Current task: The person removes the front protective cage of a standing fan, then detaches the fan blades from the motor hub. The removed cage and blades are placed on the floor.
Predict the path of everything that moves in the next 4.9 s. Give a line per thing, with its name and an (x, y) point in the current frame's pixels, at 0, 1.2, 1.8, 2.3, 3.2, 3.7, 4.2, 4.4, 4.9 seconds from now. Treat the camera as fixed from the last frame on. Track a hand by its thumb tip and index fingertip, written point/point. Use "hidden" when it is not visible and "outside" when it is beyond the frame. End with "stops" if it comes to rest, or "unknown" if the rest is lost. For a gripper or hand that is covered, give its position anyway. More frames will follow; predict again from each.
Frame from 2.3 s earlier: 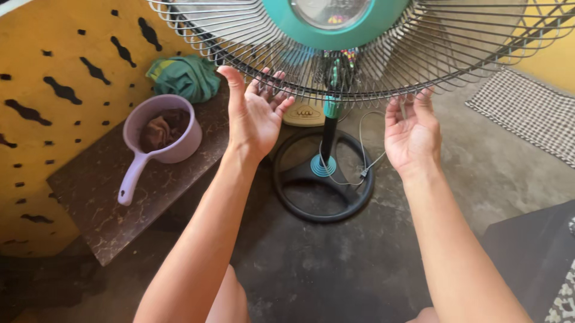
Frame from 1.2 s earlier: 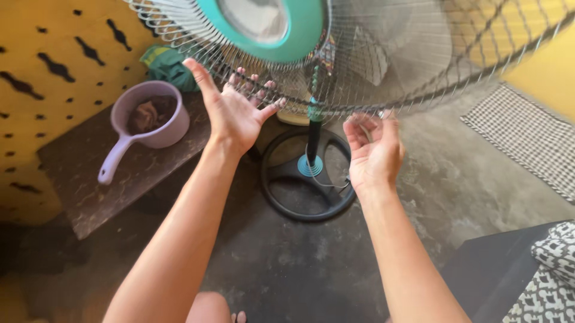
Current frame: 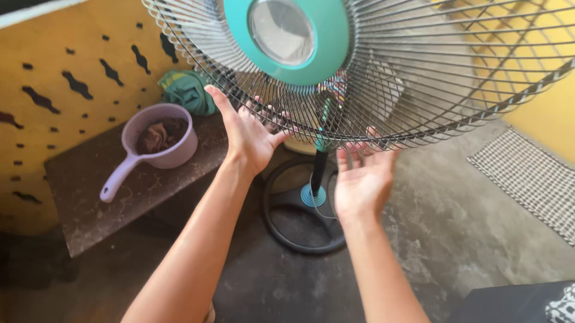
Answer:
wire front fan cage with teal center: (286, 34) (297, 64) (321, 74) (321, 75) (300, 79) (318, 64) (326, 81) (319, 78) (350, 73)
black and teal standing fan: (323, 139) (324, 142) (330, 144) (326, 145) (336, 145) (330, 147) (342, 158) (342, 169) (348, 181)
left hand: (205, 92)/(255, 96) (203, 127)/(250, 118) (217, 144)/(255, 131) (214, 148)/(254, 129) (197, 129)/(196, 114) (196, 116)/(197, 111) (142, 129)/(160, 102) (133, 101)/(135, 85) (152, 91)/(134, 88)
right hand: (395, 145)/(373, 133) (391, 149)/(376, 137) (402, 133)/(388, 129) (398, 129)/(380, 127) (406, 132)/(377, 119) (402, 130)/(361, 108) outside/(547, 30) outside outside

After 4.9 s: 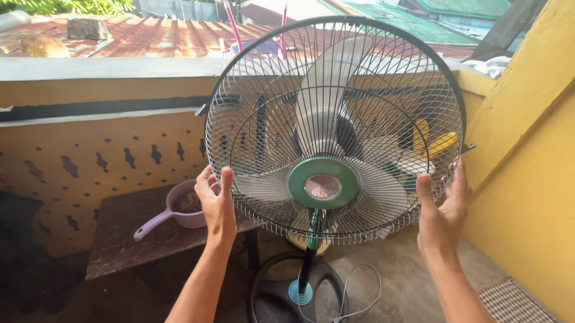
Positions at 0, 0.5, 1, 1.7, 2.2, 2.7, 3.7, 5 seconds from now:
wire front fan cage with teal center: (323, 183) (327, 186) (335, 184) (344, 169) (338, 175) (347, 172) (354, 168) (336, 169)
black and teal standing fan: (314, 240) (311, 233) (315, 235) (316, 235) (315, 223) (317, 225) stops
left hand: (227, 170)/(214, 165) (223, 171)/(209, 165) (225, 171)/(215, 170) (221, 164)/(218, 171) (211, 166)/(209, 166) (205, 123)/(214, 127) (215, 121)/(228, 125) (206, 92)/(197, 105)
right hand: (423, 177)/(460, 155) (419, 176)/(461, 156) (423, 180)/(454, 163) (404, 188)/(421, 179) (395, 196)/(421, 185) (399, 191)/(424, 181) (403, 186)/(424, 175) (376, 202)/(418, 195)

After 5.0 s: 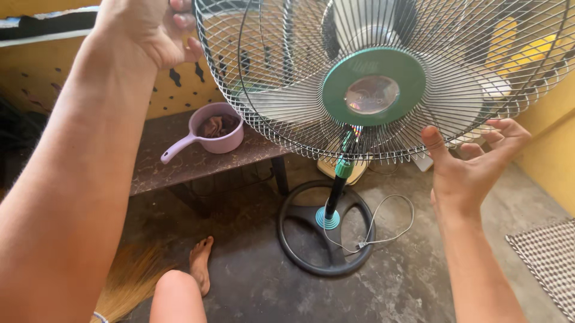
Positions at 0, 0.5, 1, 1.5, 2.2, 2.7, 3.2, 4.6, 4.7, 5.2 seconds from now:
wire front fan cage with teal center: (373, 88) (370, 100) (383, 95) (362, 108) (377, 104) (373, 110) (395, 119) (421, 87) (417, 104) (397, 104)
black and teal standing fan: (344, 168) (337, 160) (347, 164) (339, 162) (336, 164) (336, 165) (337, 174) (336, 170) (334, 169) (334, 161)
left hand: outside outside/(178, 5) (177, 65)/(208, 76) (251, 138)/(250, 118) (257, 139)/(242, 135) (242, 143)/(258, 139) (246, 152)/(277, 159) (248, 138)/(267, 145) (228, 124)/(250, 127) (197, 80)/(216, 78)
right hand: (425, 137)/(493, 127) (434, 142)/(504, 129) (451, 146)/(509, 134) (497, 147)/(495, 133) (477, 143)/(471, 134) (477, 145)/(468, 135) (493, 147)/(490, 132) (496, 146)/(472, 139) (505, 150)/(477, 141) (526, 142)/(497, 133)

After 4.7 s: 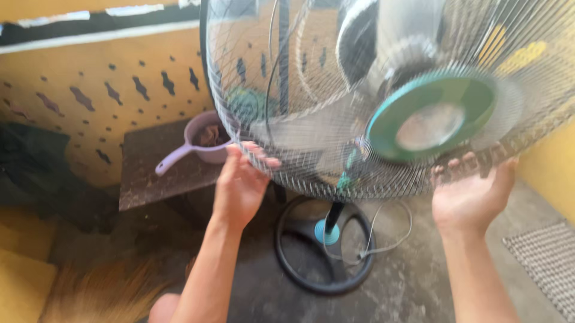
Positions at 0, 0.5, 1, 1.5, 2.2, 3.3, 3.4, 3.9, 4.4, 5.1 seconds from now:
wire front fan cage with teal center: (431, 118) (413, 120) (400, 129) (394, 135) (396, 139) (362, 150) (362, 148) (381, 128) (370, 138) (371, 119)
left hand: (227, 141)/(250, 143) (193, 96)/(213, 92) (192, 95)/(213, 101) (189, 94)/(210, 100) (189, 97)/(209, 105) (173, 48)/(188, 47) (174, 1)/(188, 1) outside outside outside
right hand: (522, 165)/(489, 153) (548, 158)/(513, 147) (542, 162)/(509, 152) (540, 166)/(519, 147) (556, 166)/(531, 149) (534, 160)/(513, 156) (527, 158)/(505, 156) outside/(563, 112) outside/(570, 131) outside

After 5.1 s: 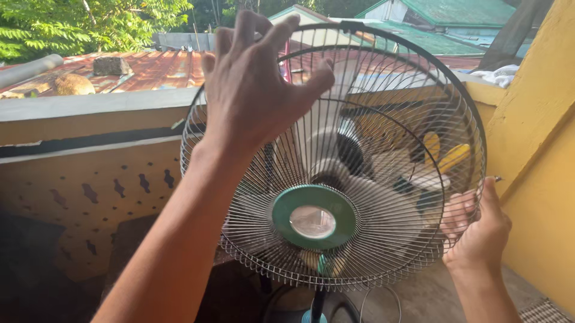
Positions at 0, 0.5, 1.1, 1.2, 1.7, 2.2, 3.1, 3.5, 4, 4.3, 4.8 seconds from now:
wire front fan cage with teal center: (314, 217) (308, 277) outside outside outside outside outside outside outside outside outside
left hand: (322, 77)/(288, 19) (288, 133)/(278, 110) (143, 293)/(169, 282) (150, 301)/(171, 291) outside/(162, 320) outside outside outside outside outside outside
right hand: (493, 178)/(472, 205) (479, 243)/(451, 254) outside (380, 310)/(383, 303) outside/(362, 302) outside/(351, 317) outside outside outside outside outside/(285, 318)

